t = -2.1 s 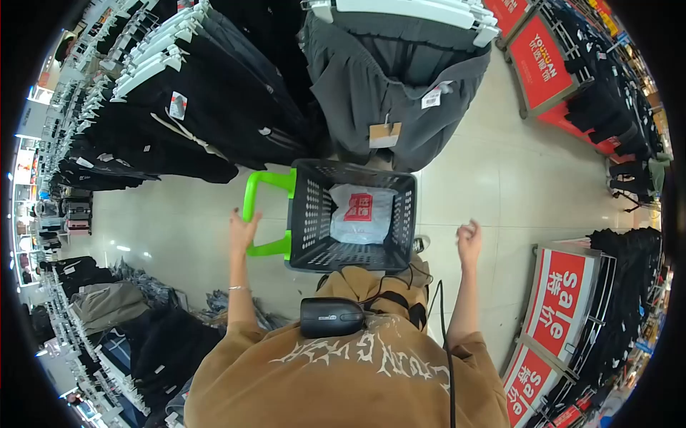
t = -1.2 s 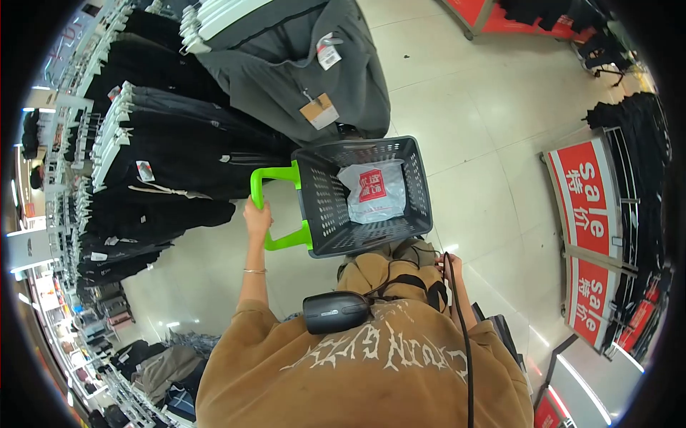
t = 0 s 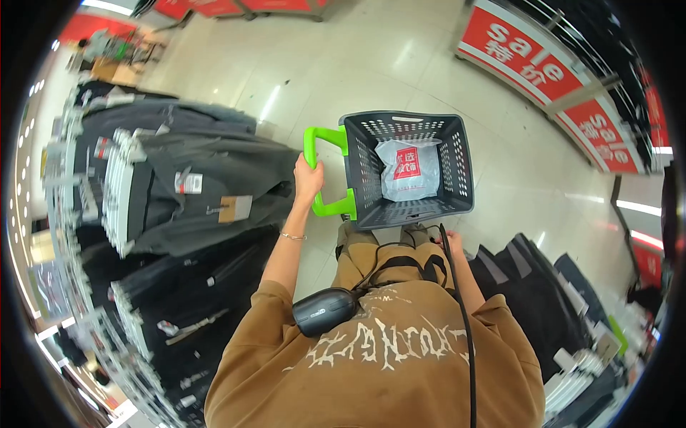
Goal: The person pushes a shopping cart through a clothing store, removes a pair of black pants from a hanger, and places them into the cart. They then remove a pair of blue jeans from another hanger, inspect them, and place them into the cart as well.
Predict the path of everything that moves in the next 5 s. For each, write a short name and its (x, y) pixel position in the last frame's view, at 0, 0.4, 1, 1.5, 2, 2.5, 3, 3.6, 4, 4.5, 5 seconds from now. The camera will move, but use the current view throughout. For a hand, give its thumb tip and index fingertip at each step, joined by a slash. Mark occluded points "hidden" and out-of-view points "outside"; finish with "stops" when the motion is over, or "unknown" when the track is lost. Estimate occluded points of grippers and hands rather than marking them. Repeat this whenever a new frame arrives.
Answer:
dark shopping cart with green handle: (403, 171) (419, 179) (421, 216) (406, 258) (390, 287) (387, 290) stops
left hand: (321, 162)/(316, 155) (359, 128)/(358, 121) (426, 136)/(430, 128) (451, 203)/(458, 199) (438, 258)/(447, 256) (430, 263)/(441, 258) (429, 265)/(442, 261) (428, 267)/(441, 262) (427, 266)/(441, 260) (430, 268)/(441, 263) (434, 272)/(447, 263)
right hand: (442, 235)/(439, 234) (400, 251)/(398, 251) (360, 282)/(360, 279) (346, 302)/(346, 299) (327, 313)/(328, 309) (323, 309)/(323, 306) (318, 310)/(317, 306) (320, 310)/(319, 306) (320, 309)/(319, 304) (318, 306)/(317, 302) (320, 296)/(319, 292)

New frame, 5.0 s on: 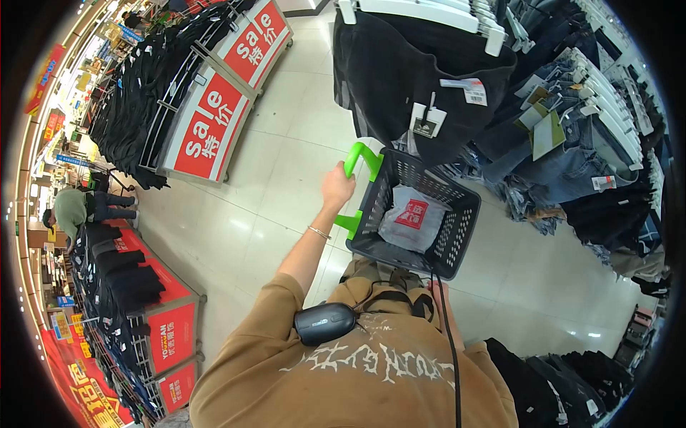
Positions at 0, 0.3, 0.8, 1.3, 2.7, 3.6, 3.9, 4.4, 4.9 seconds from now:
dark shopping cart with green handle: (411, 213) (398, 207) (393, 204) (400, 210) (419, 220) (422, 224) (421, 223) stops
left hand: (352, 175)/(343, 166) (357, 173)/(356, 169) (355, 176)/(357, 171) (355, 176)/(357, 172) (353, 173)/(347, 157) (353, 175)/(347, 159) stops
right hand: (430, 282)/(427, 284) (406, 273)/(404, 276) (399, 281)/(397, 281) (405, 286)/(403, 285) (422, 288)/(418, 289) (428, 293)/(426, 292) stops

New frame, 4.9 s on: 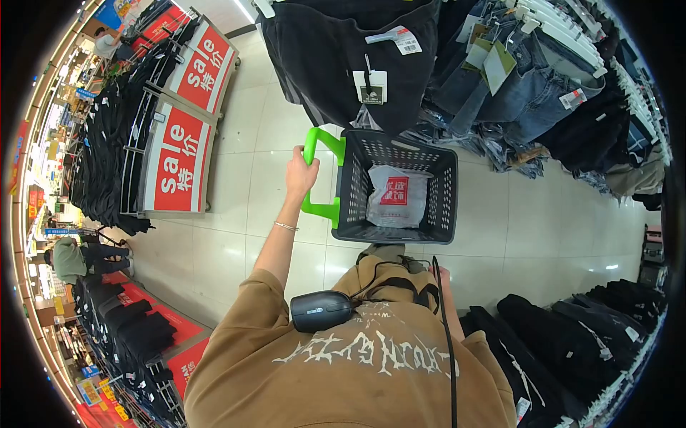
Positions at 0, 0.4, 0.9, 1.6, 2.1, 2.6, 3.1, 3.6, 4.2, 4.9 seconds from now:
dark shopping cart with green handle: (391, 187) (391, 187) (390, 186) (392, 185) (394, 184) (398, 182) (397, 181) (386, 183) (363, 176) (329, 159)
right hand: (431, 268)/(428, 268) (431, 269)/(429, 269) (429, 269)/(427, 269) (428, 268)/(427, 269) (425, 267)/(424, 269) (426, 264)/(423, 266) (423, 257)/(420, 259) (427, 254)/(424, 256) (417, 253)/(417, 255) (373, 229)/(373, 230)

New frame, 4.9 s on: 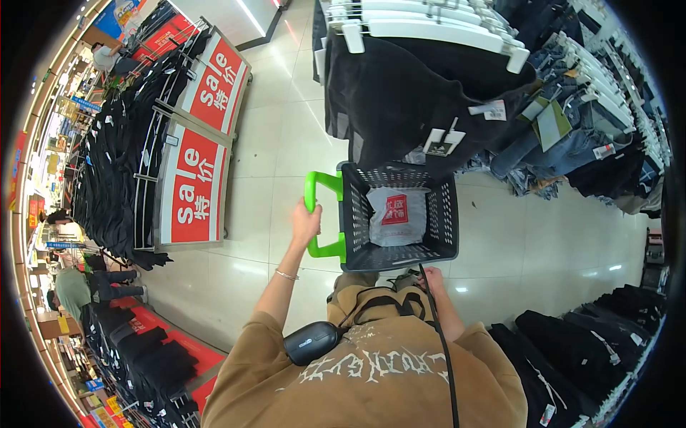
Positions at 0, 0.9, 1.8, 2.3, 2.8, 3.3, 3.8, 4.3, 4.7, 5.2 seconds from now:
dark shopping cart with green handle: (394, 214) (417, 218) stops
black pants with price tags: (429, 107) (429, 107) (423, 106) (434, 105) (427, 111) (420, 122) (432, 133) (445, 140) (433, 168) (436, 161)
white clip hanger: (434, 32) (434, 32) (434, 32) (434, 32) (449, 40) (442, 41) (432, 38) (414, 32) (389, 23) (391, 28)
left hand: (319, 206)/(316, 203) (342, 112)/(323, 100) (382, 79)/(374, 79) (380, 88)/(376, 87) (385, 83)/(380, 80) (390, 85)/(373, 73) (420, 134)/(412, 138) (446, 173)/(431, 175) (461, 210)/(454, 198) (440, 226)/(435, 211)
right hand: (422, 271)/(421, 271) (426, 218)/(426, 212) (439, 169)/(436, 162) (325, 26)/(347, 23) (345, 38)/(362, 34) (340, 48)/(347, 48) (324, 33)/(339, 30) (504, 31)/(502, 39) (468, 46)/(470, 64) (468, 39)/(464, 60)

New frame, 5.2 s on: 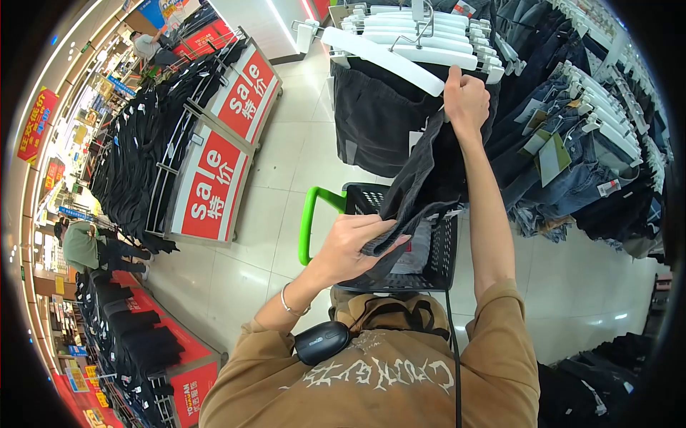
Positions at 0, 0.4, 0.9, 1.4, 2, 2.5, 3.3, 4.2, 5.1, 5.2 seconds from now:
black pants with price tags: (423, 187) (422, 190) (415, 187) (412, 222) (383, 229) (366, 257) (384, 216) (365, 231) (353, 250) (350, 249)
white clip hanger: (386, 59) (382, 58) (377, 57) (387, 59) (407, 63) stops
left hand: (399, 240)/(393, 225) (398, 249)/(396, 230) (394, 245)/(388, 232) (385, 248)/(380, 238) (347, 243)/(348, 231) (285, 254)/(313, 231) (306, 203)/(311, 193) (284, 226)/(285, 215) (273, 229)/(275, 213) (272, 227)/(274, 214)
right hand: (454, 68)/(453, 90) (451, 64)/(454, 79) (447, 59)/(445, 71) (461, 61)/(458, 68) (496, 107)/(504, 100) (440, 254)/(441, 194) (454, 230)/(450, 212) (436, 251)/(435, 223) (413, 282)/(420, 241) (408, 273)/(415, 242)

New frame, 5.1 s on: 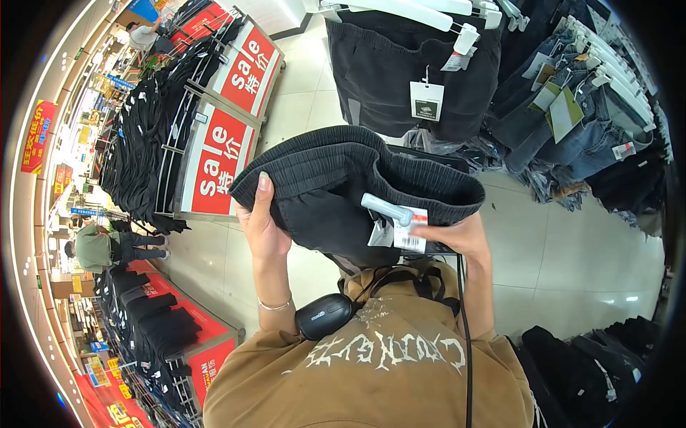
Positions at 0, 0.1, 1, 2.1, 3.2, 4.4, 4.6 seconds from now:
black pants with price tags: (348, 195) (346, 195) (434, 169) (430, 154) (428, 184) (441, 161) (444, 160)
left hand: (262, 178)/(265, 162) (261, 174)/(264, 162) (329, 154)/(308, 133) (370, 225)/(380, 208) (350, 206)/(361, 203) (380, 210)/(364, 163) (391, 237)/(386, 165)
right hand: (418, 232)/(425, 186) (413, 222)/(420, 189) (498, 176)/(470, 158) (491, 159)/(472, 143) (458, 164)/(450, 150) (438, 164)/(433, 150) (444, 163)/(437, 147)

